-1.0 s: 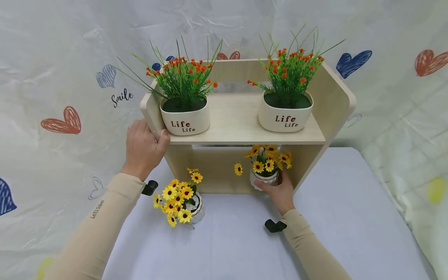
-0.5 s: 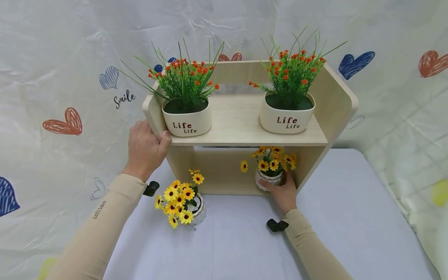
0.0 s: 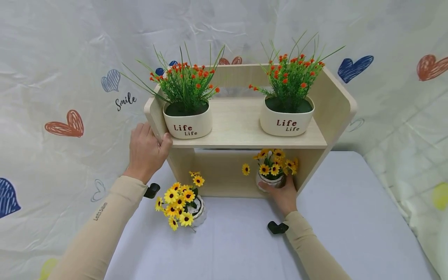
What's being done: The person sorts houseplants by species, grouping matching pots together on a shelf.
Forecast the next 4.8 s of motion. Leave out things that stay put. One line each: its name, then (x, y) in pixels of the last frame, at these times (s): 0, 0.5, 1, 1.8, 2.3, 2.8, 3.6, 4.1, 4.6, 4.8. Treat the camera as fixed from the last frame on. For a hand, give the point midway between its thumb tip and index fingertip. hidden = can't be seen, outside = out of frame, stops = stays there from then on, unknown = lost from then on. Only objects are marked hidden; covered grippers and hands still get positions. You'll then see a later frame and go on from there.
yellow sunflowers in a round white pot: (186, 205) (186, 205) (186, 205) (186, 205) (186, 205) (185, 204) (197, 198) (215, 183) (223, 177) (223, 175)
right hand: (281, 176) (280, 187) (271, 200) (219, 206) (200, 206) (197, 207) (207, 201) (225, 187) (233, 181) (232, 179)

